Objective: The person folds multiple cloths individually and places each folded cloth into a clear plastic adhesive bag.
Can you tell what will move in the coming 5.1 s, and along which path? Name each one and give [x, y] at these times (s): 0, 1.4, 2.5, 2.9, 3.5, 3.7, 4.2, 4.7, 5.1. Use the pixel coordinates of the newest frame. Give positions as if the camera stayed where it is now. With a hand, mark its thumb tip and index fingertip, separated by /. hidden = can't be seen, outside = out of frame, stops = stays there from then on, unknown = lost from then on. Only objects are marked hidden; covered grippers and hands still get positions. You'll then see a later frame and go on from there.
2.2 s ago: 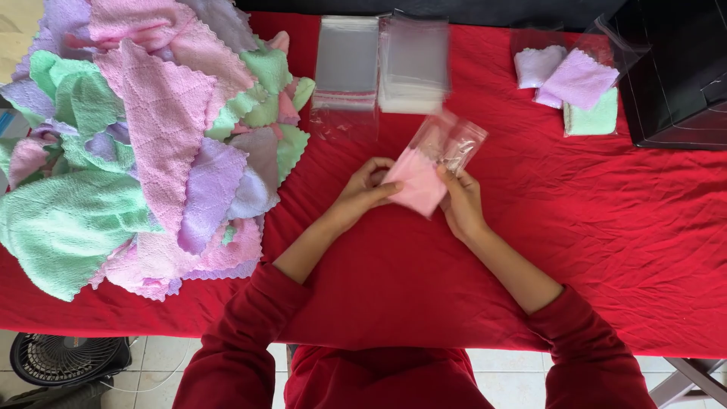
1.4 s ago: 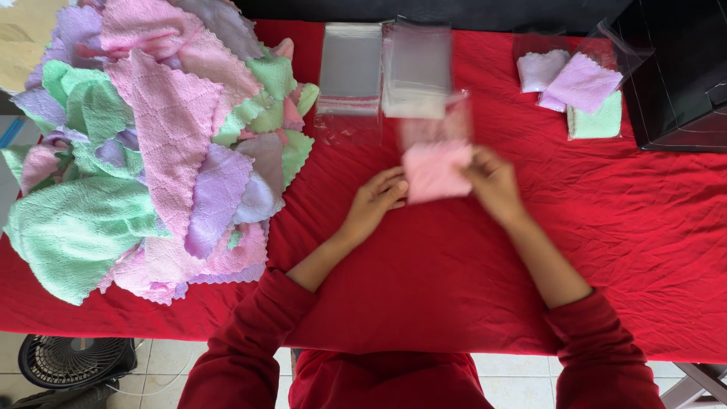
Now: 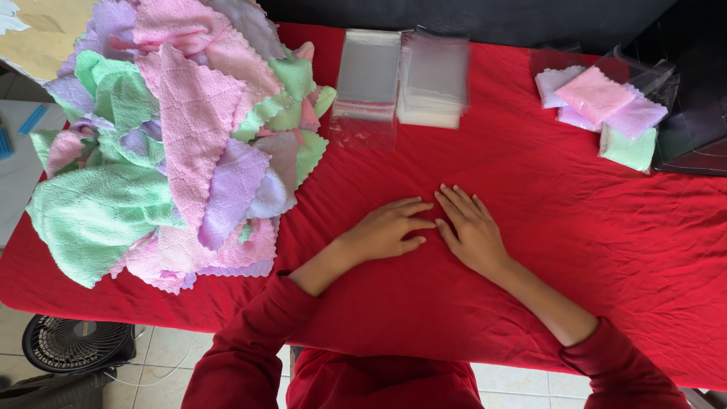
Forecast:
pink and lilac cloth: [190, 125] [405, 228] [427, 230] [422, 232] [438, 230] [442, 231] [444, 233] [431, 233] [426, 229]
left hand: [424, 239]/[433, 228] [469, 247]/[464, 243] [383, 183]/[377, 181] [392, 223]/[375, 184] [421, 222]/[416, 208] [434, 221]/[429, 206] [421, 237]/[441, 213] [428, 206]/[431, 184] [416, 187]/[410, 183]
right hand: [439, 220]/[435, 194] [455, 221]/[452, 203] [477, 202]/[499, 182] [456, 223]/[459, 191] [460, 219]/[467, 187] [475, 218]/[485, 186] [491, 230]/[492, 229] [456, 223]/[460, 201] [413, 267]/[414, 244]

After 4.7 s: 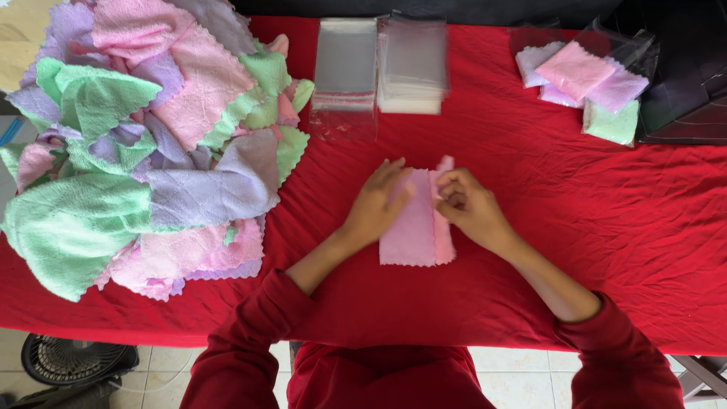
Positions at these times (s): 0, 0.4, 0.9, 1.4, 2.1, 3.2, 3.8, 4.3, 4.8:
pink and lilac cloth: [415, 217] [409, 214] [405, 214] [407, 219] [405, 214] [407, 184] [406, 185] [406, 192] [406, 192]
clear plastic adhesive bag: hidden hidden hidden hidden hidden [412, 58] [411, 64] [394, 172] [394, 203]
left hand: [410, 191]/[412, 168] [398, 172]/[391, 169] [394, 167]/[388, 166] [414, 199]/[433, 185] [394, 208]/[402, 222] [413, 196]/[424, 167] [412, 199]/[424, 173] [353, 145]/[387, 139] [383, 171]/[385, 159]
right hand: [440, 206]/[443, 184] [398, 253]/[397, 229] [396, 246]/[394, 245] [423, 237]/[409, 215] [426, 255]/[411, 249] [439, 141]/[444, 135] [423, 77]/[423, 79] [419, 212]/[416, 200] [442, 182]/[433, 172]

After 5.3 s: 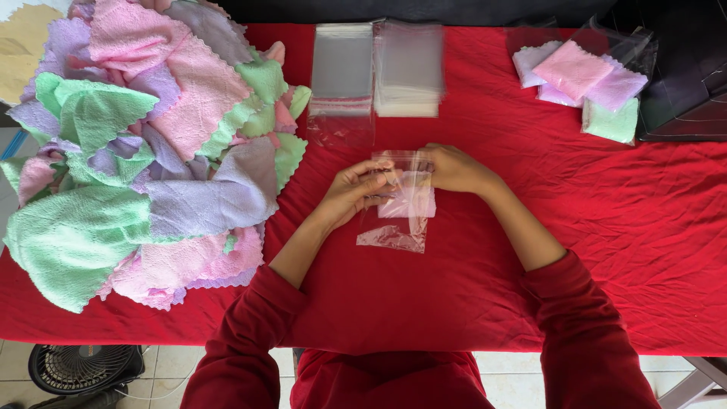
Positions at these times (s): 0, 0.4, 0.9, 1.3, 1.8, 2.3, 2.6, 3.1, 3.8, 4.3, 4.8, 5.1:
pink and lilac cloth: [407, 195] [414, 195] [483, 109] [436, 151] [434, 175] [435, 194] [429, 199] [415, 181] [407, 191] [421, 172] [414, 178] [411, 177]
clear plastic adhesive bag: [395, 203] [405, 209] [410, 203] [399, 208] [391, 220] [389, 229] [383, 230] [377, 223] [373, 220] [370, 153] stops
left hand: [385, 181]/[391, 164] [392, 191]/[401, 175] [400, 195]/[407, 166] [393, 187]/[397, 158] [394, 191]/[402, 162] [397, 199]/[406, 169] [396, 196]/[403, 168] [392, 186]/[397, 158] [379, 172]/[389, 142] [412, 186]/[414, 167] [404, 183]/[404, 166] [406, 182]/[402, 161]
right hand: [409, 186]/[411, 170] [425, 190]/[420, 177] [493, 121]/[507, 101] [448, 162]/[451, 145] [438, 180]/[437, 162] [427, 190]/[422, 174] [415, 196]/[411, 182] [423, 182]/[420, 168] [409, 186]/[407, 177] [430, 178]/[434, 162] [415, 195]/[427, 174] [426, 184]/[427, 177]

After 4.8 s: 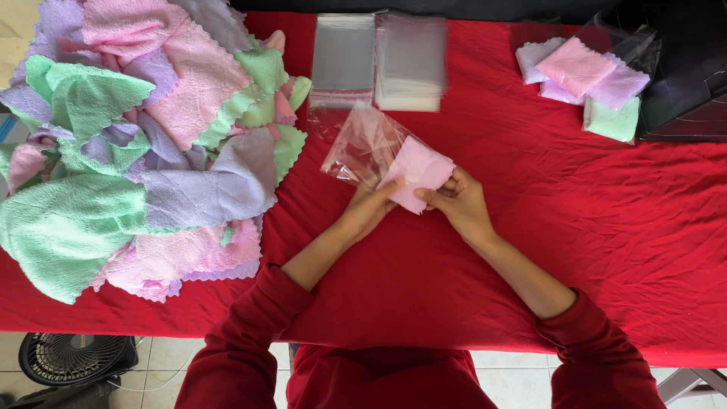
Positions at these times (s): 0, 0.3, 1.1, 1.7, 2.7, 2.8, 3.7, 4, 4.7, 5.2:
pink and lilac cloth: [416, 175] [413, 174] [412, 167] [399, 186] [392, 191] [379, 171] [408, 198] [409, 197] [613, 59] [620, 56]
clear plastic adhesive bag: [369, 151] [372, 152] [400, 162] [395, 185] [411, 192] [400, 166] [411, 181] [410, 180] [619, 49] [626, 47]
left hand: [405, 180]/[405, 162] [407, 179]/[403, 158] [407, 181]/[397, 156] [364, 148]/[372, 138] [399, 185]/[403, 163] [379, 160]/[379, 142] [394, 173]/[396, 163] [393, 171]/[395, 164] [424, 244]/[433, 212] [396, 205]/[401, 183]
right hand: [416, 192]/[428, 171] [427, 181]/[428, 174] [429, 179]/[433, 174] [414, 192]/[423, 179] [412, 192]/[412, 186] [446, 173]/[438, 159] [441, 169]/[435, 171] [435, 178]/[433, 163] [666, 42]/[684, 42] [430, 208]/[426, 180]

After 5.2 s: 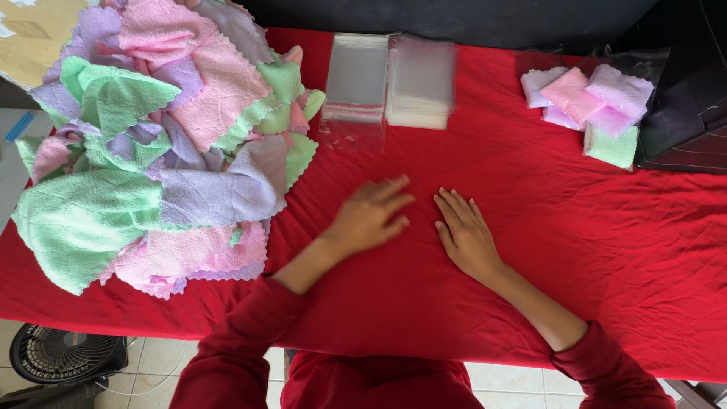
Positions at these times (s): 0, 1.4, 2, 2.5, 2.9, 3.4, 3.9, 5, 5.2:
green and pale lilac cloth: [116, 97] [427, 218] [410, 224] [445, 252] [414, 206] [415, 207] [437, 209] [444, 213] [443, 211]
left hand: [406, 219]/[412, 197] [377, 137]/[371, 139] [424, 165]/[415, 157] [385, 221]/[385, 213] [355, 171]/[345, 160] [356, 207]/[330, 197] [428, 204]/[429, 187] [429, 266]/[437, 191] [432, 236]/[436, 194]
right hand: [439, 223]/[436, 196] [455, 219]/[454, 203] [445, 253]/[462, 241] [529, 239]/[530, 226] [479, 175]/[480, 156] [439, 217]/[450, 186] [456, 199]/[455, 184] [471, 229]/[484, 229] [465, 213]/[473, 198]

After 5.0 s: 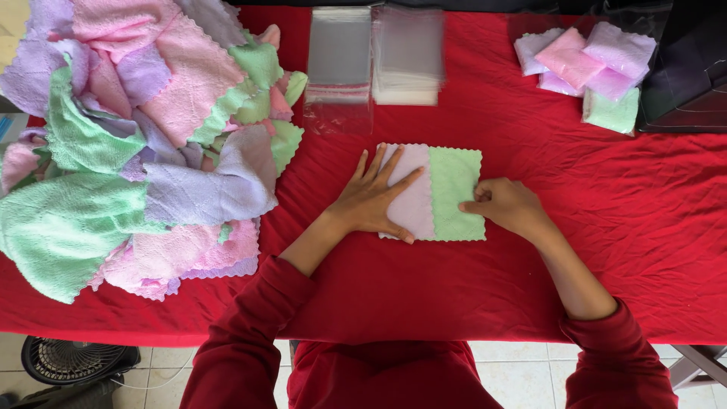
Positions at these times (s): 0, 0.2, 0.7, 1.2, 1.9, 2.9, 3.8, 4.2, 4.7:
green and pale lilac cloth: [431, 193] [430, 191] [410, 188] [407, 191] [404, 193] [404, 165] [406, 205] stops
clear plastic adhesive bag: hidden hidden hidden hidden hidden [408, 55] [408, 55] [408, 55] [387, 192]
left hand: [417, 249]/[422, 171] [420, 218]/[422, 174] [397, 144]/[395, 139] [386, 148]/[383, 138] [410, 174]/[413, 143] [390, 161]/[391, 163] [419, 222]/[426, 192] [419, 214]/[425, 184] [377, 163]/[387, 156]
right hand: [461, 208]/[475, 207] [454, 192]/[462, 176] [403, 226]/[396, 200] [394, 244]/[391, 236] [417, 264]/[391, 231] [424, 143]/[419, 150] [435, 101]/[433, 98] [438, 75]/[435, 71] [410, 233]/[404, 226]

